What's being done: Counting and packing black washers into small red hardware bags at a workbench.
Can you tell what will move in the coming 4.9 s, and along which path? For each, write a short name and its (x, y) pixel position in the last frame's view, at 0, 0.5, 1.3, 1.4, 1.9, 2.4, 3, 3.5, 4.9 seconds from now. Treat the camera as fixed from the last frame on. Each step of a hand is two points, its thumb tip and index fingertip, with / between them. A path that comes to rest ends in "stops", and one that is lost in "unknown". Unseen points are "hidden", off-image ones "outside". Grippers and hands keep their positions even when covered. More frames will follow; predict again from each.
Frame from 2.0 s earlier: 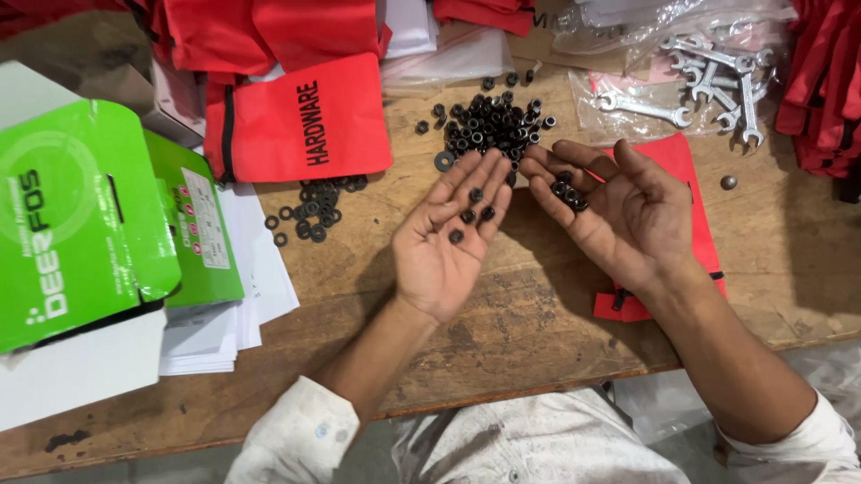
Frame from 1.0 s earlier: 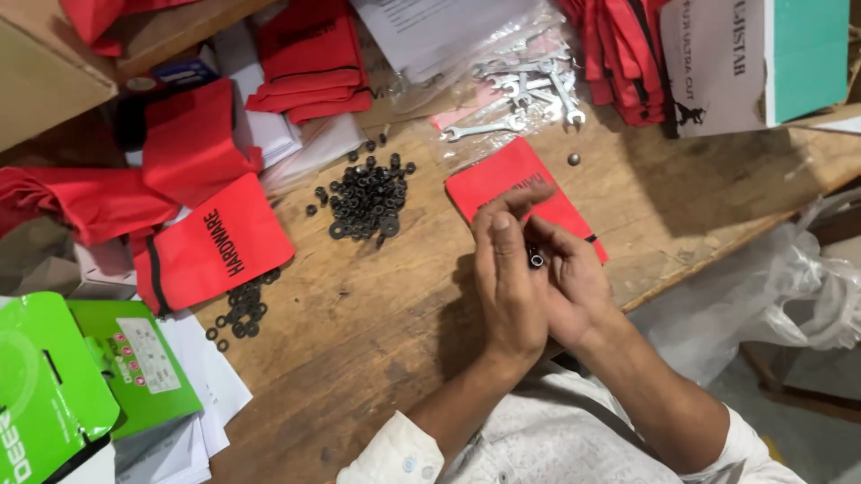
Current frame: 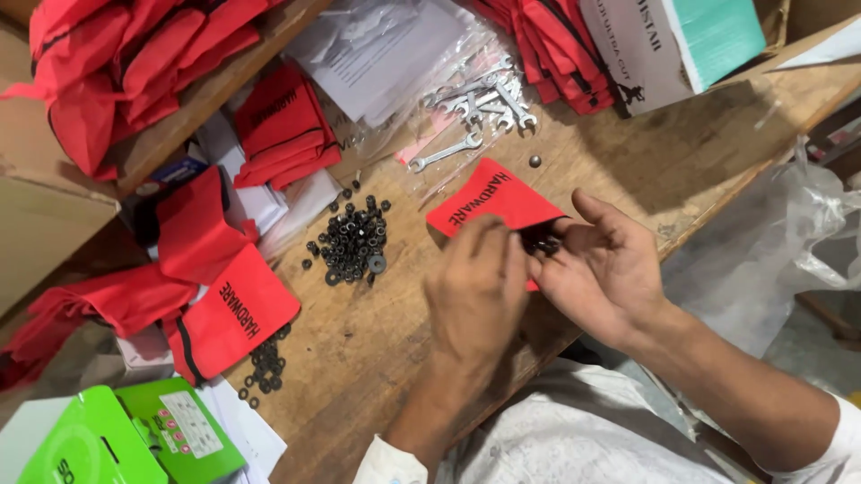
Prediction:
left hand: (513, 239)/(506, 228) (497, 221)/(490, 209) (359, 324)/(354, 309) (294, 358)/(283, 340) (215, 405)/(192, 387) (212, 404)/(192, 395) (209, 405)/(154, 397) (246, 433)/(203, 418) (250, 471)/(260, 417)
right hand: (586, 195)/(528, 213) (590, 176)/(515, 194) (563, 212)/(550, 209) (527, 211)/(512, 212) (238, 312)/(219, 320) (242, 337)/(226, 334) (232, 357)/(199, 367) (293, 337)/(276, 351) (303, 341)/(289, 336)

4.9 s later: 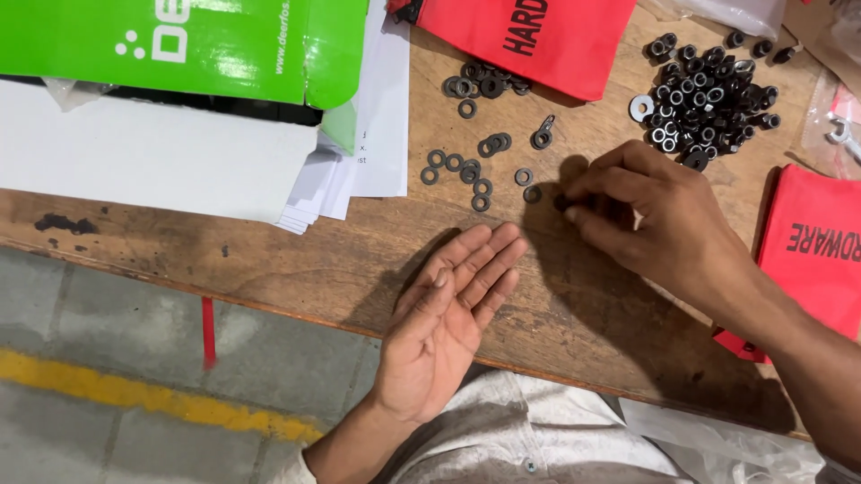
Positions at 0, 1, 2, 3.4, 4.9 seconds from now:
handful of black washers: hidden (489, 259) (484, 252) (476, 244) (468, 248)
left hand: (444, 273)/(487, 228) (404, 250)/(486, 216) (401, 255)/(486, 223) (387, 255)/(469, 215) (380, 258)/(466, 216)
right hand: (581, 216)/(572, 190) (534, 260)/(525, 239) (546, 198)/(536, 176) (570, 201)/(545, 186) (537, 193)/(517, 174)

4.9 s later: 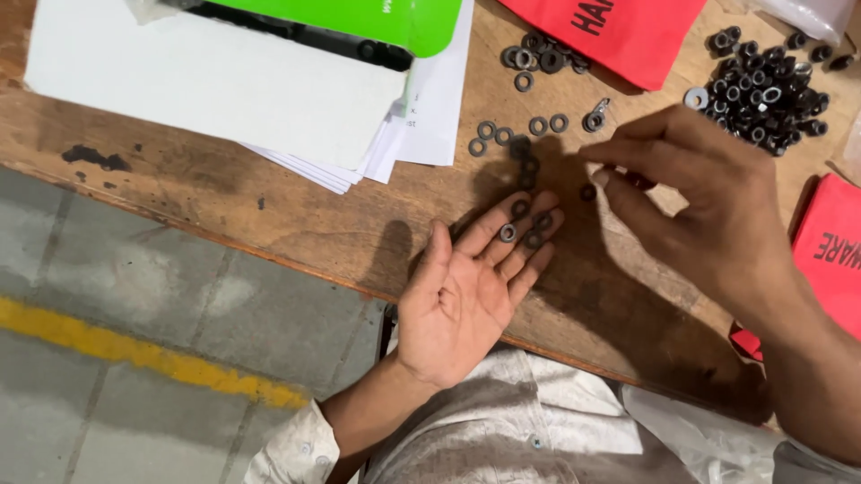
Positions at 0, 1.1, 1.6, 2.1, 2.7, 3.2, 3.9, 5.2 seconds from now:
handful of black washers: (526, 226) (531, 233) (526, 232) (503, 247) (501, 233) (499, 222) (498, 243) (493, 247)
left hand: (437, 223)/(526, 195) (438, 222)/(533, 203) (437, 226)/(531, 205) (413, 244)/(508, 218) (399, 228)/(507, 201) (398, 230)/(506, 204) (394, 229)/(505, 201) (389, 235)/(502, 206)
right hand: (602, 181)/(587, 158) (574, 214)/(562, 193) (571, 205)/(555, 184) (539, 199)/(526, 169) (525, 295)/(502, 271) (506, 279)/(478, 262) (590, 172)/(568, 138) (544, 186)/(537, 153)

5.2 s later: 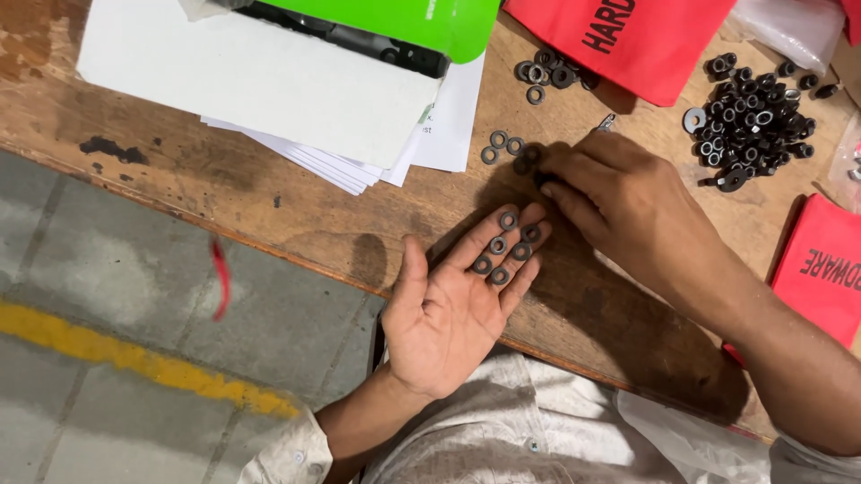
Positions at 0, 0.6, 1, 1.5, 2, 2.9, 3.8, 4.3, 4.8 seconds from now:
handful of black washers: (507, 249) (514, 245) (540, 248) (552, 249) (553, 252) (554, 255) (557, 259) (546, 258) (552, 260)
pair of black washers: (545, 179) (604, 208) (643, 245) (654, 261) (663, 275) (659, 279) (650, 281) stops
left hand: (405, 236)/(515, 209) (417, 231)/(525, 208) (450, 228)/(549, 211) (460, 224)/(561, 212) (460, 223)/(563, 212) (553, 286)/(564, 217) (547, 253)/(564, 224) (515, 238)/(560, 219) (520, 243)/(564, 220)
right hand: (555, 190)/(548, 159) (623, 214)/(604, 193) (663, 248)/(641, 225) (673, 271)/(654, 250) (730, 260)/(663, 251) (730, 268)/(658, 255) (715, 271)/(649, 260) (720, 272)/(651, 258) (728, 264)/(653, 255)

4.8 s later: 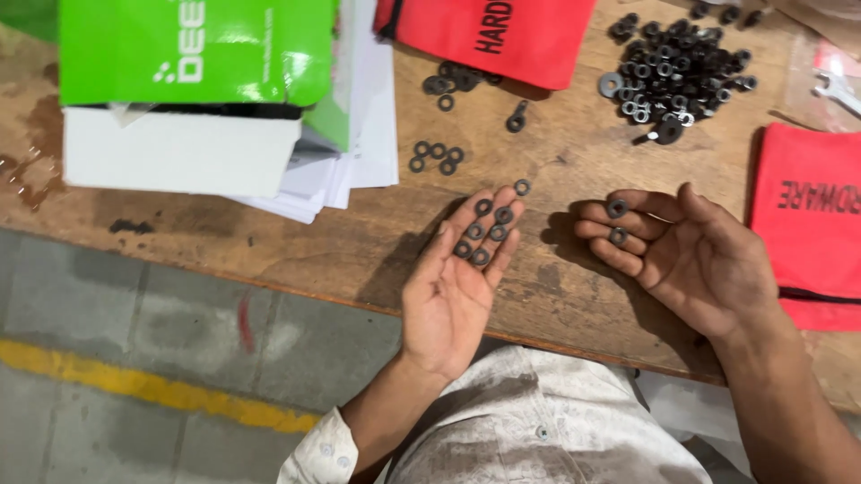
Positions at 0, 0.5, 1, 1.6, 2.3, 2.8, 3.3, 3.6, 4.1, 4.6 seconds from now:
handful of black washers: (484, 233) (488, 234) (488, 234) (492, 236) (613, 212) (581, 197) (603, 208) (615, 215) (701, 239) (810, 303)
left hand: (446, 225)/(488, 192) (441, 221)/(494, 191) (439, 221)/(492, 192) (445, 217)/(493, 202) (582, 178)/(618, 173) (550, 167)/(579, 163) (559, 175)/(622, 156) (566, 177)/(639, 158) (692, 218)/(754, 205) outside
right hand: (691, 184)/(615, 197) (688, 179)/(612, 192) (687, 180)/(611, 193) (688, 175)/(615, 192) (778, 212)/(692, 216) (688, 251)/(696, 221) (669, 239)/(667, 212) (676, 233)/(681, 217) (763, 225)/(718, 199) outside/(839, 263)

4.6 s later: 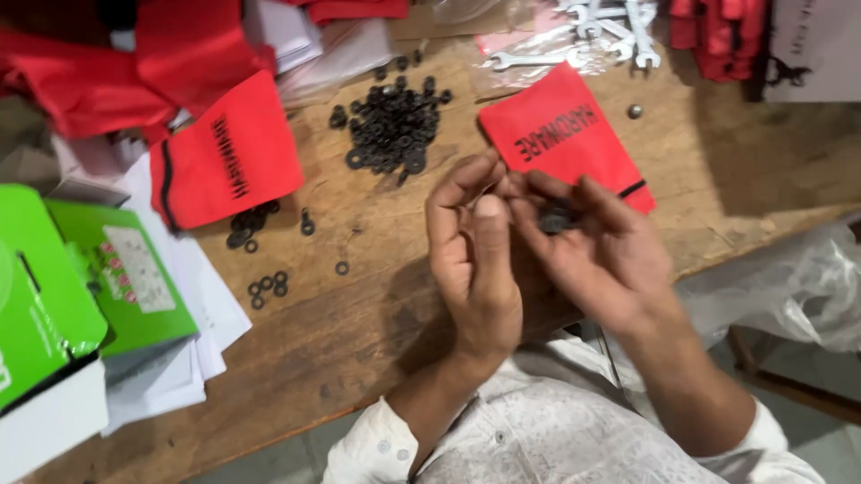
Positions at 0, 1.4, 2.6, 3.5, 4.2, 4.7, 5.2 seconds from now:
red HARDWARE zip pouch: (565, 137) (611, 129) (560, 194) stops
folded white paper in plastic sleeve: hidden hidden (466, 118) (462, 120) (424, 101) (479, 180) hidden
clear packet with printed sheet and metal parts: hidden hidden outside outside (479, 96) (494, 132) (484, 110)
left hand: (491, 206)/(497, 166) (622, 145)/(620, 133) (467, 131)/(483, 120) (453, 132)/(482, 132) (471, 151)/(400, 86) (447, 143)/(466, 104) (442, 137)/(434, 88)
right hand: (593, 180)/(547, 180) (805, 108)/(639, 111) (535, 151)/(512, 120) outside (529, 98)/(499, 69) (517, 96)/(505, 75) (545, 81)/(521, 68)

